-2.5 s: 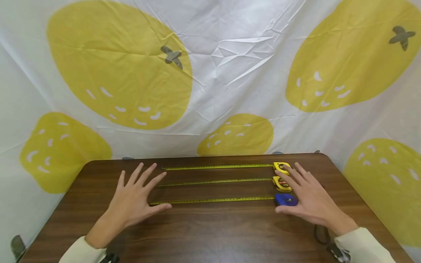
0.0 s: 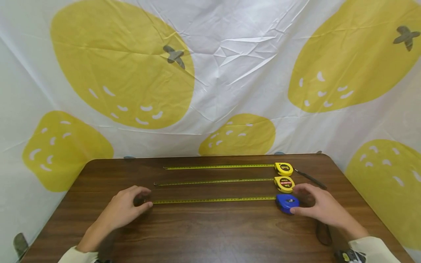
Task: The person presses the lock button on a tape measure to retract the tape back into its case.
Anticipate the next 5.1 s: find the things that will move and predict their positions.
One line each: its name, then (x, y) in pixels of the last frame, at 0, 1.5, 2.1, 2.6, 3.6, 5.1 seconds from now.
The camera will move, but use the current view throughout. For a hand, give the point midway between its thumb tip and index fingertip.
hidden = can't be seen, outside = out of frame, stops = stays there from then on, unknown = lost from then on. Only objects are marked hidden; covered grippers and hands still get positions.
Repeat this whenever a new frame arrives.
right hand: (289, 195) (287, 197) (286, 198) (284, 199) (281, 200) (278, 200)

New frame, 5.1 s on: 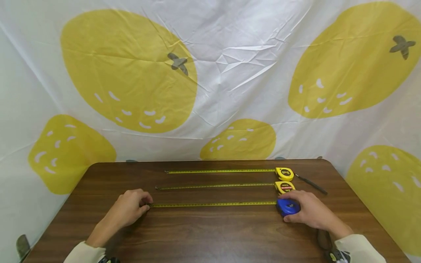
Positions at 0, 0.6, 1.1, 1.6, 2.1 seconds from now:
blue tape measure: (288, 207) (288, 206) (291, 201) (293, 193) (295, 187)
left hand: (158, 202) (157, 201) (157, 198) (155, 190) (155, 183)
right hand: (278, 204) (278, 204) (280, 199) (282, 191) (284, 184)

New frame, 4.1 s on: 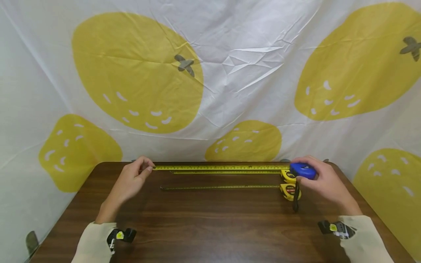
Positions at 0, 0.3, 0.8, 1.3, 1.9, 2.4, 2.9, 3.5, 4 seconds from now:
right hand: (291, 167) (291, 167) (289, 168) (290, 169) (290, 170) (290, 174) (290, 177) stops

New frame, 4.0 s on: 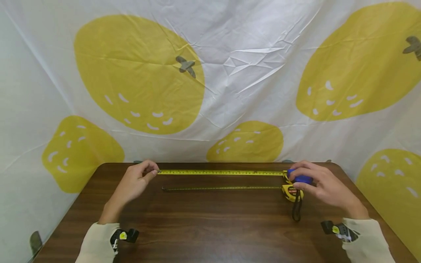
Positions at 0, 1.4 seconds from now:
blue tape measure: (301, 178) (292, 178)
right hand: (289, 180) (281, 177)

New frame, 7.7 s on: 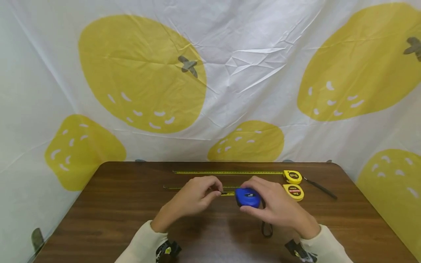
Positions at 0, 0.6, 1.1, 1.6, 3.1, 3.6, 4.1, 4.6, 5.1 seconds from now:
blue tape measure: (247, 198) (245, 200) (244, 201) (245, 200) (240, 205) (237, 208) (236, 212) (235, 215) (236, 219)
left hand: (223, 189) (229, 191) (229, 191) (229, 191) (229, 193) (228, 196) (213, 185) (186, 175) (176, 182)
right hand: (241, 194) (239, 197) (238, 197) (238, 198) (233, 201) (232, 205) (231, 209) (231, 213) (232, 216)

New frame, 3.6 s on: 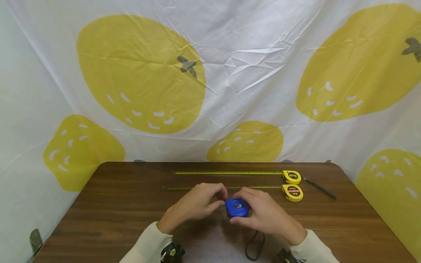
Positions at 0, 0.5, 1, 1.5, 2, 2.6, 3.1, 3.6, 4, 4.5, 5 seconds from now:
blue tape measure: (237, 208) (235, 212) (235, 215) (235, 220) (237, 223) stops
left hand: (227, 197) (212, 185) (185, 175) (175, 182) stops
right hand: (232, 205) (231, 209) (231, 213) (232, 217) (233, 221) (233, 222) (234, 220) (246, 197) (263, 186) (278, 183) (288, 183)

